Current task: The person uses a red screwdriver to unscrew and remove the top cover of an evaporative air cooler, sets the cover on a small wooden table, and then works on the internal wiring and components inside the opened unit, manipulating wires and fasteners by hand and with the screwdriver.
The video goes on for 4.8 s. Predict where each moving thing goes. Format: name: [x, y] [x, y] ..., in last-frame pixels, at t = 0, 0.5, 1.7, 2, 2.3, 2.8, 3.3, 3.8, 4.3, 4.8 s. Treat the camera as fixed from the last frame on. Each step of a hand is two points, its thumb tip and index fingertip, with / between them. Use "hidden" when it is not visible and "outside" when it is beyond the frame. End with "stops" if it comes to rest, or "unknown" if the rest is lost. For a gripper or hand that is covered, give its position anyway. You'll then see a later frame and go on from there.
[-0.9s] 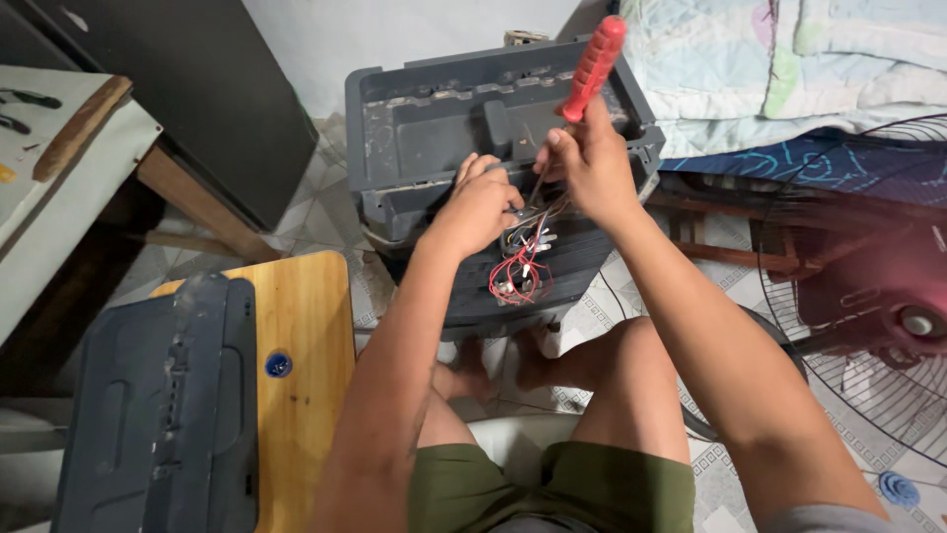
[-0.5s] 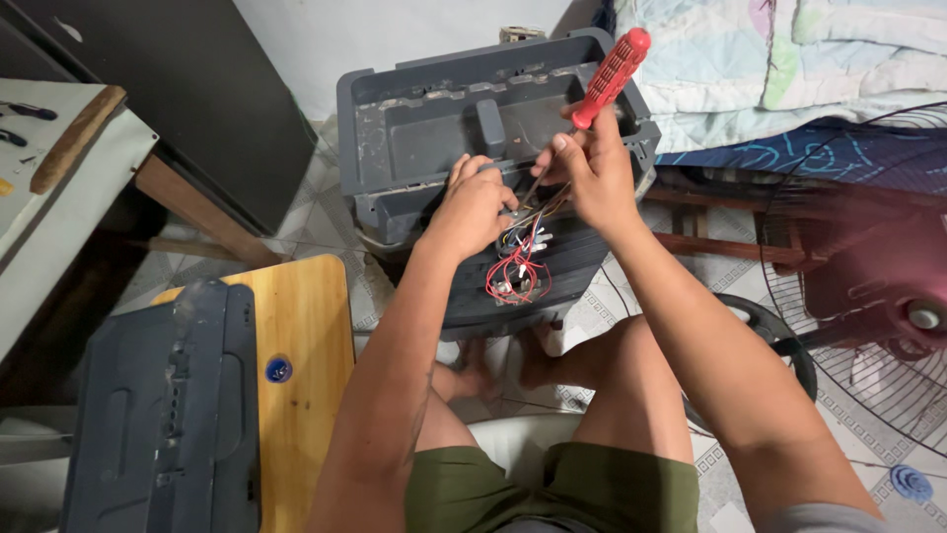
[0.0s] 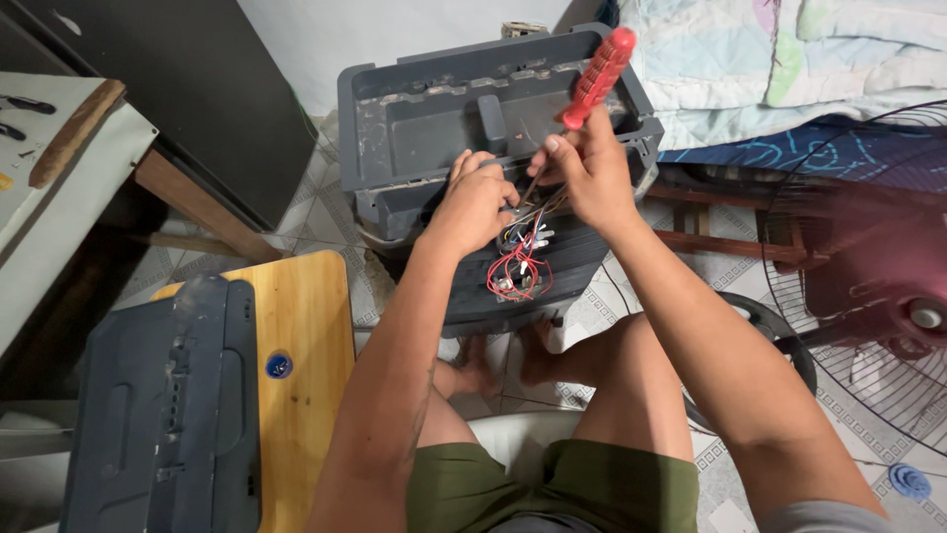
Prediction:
red-handled screwdriver: [576, 116] [553, 115] [539, 115] [545, 114] [566, 102] [596, 107] [610, 102] [592, 110] [561, 123] [525, 132]
left hand: [510, 220]/[514, 204] [518, 209]/[519, 193] [528, 202]/[508, 198] [517, 221]/[507, 197] stops
right hand: [553, 139]/[559, 115] [540, 154]/[530, 104] [522, 159]/[531, 123] [531, 157]/[531, 131] [542, 149]/[540, 120] [563, 142]/[566, 121] [574, 135]/[578, 113] [559, 149]/[562, 124] [540, 162]/[540, 135] [519, 170]/[521, 145]

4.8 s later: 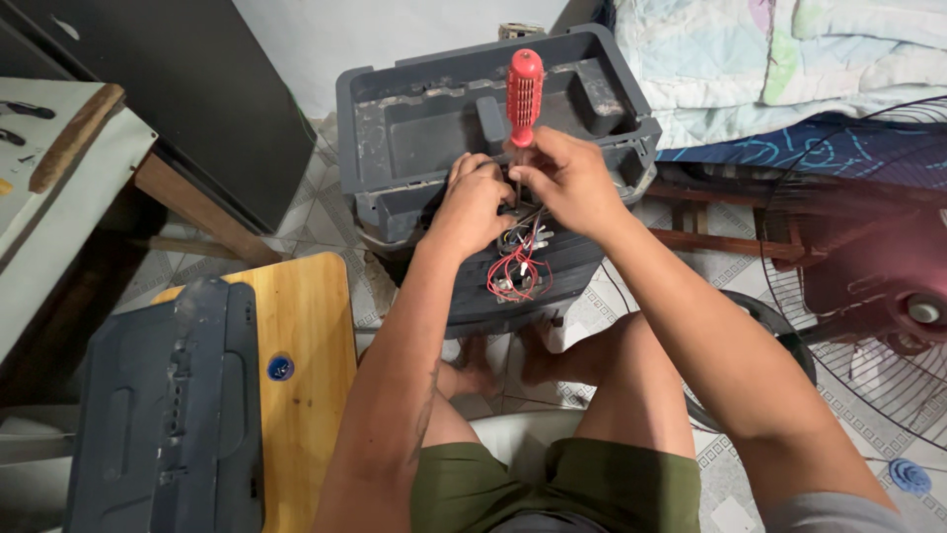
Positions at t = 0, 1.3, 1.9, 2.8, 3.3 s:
red-handled screwdriver: [522, 135] [534, 129] [538, 126] stops
right hand: [517, 173]/[519, 148] [524, 168]/[521, 140] [529, 166]/[518, 131] stops

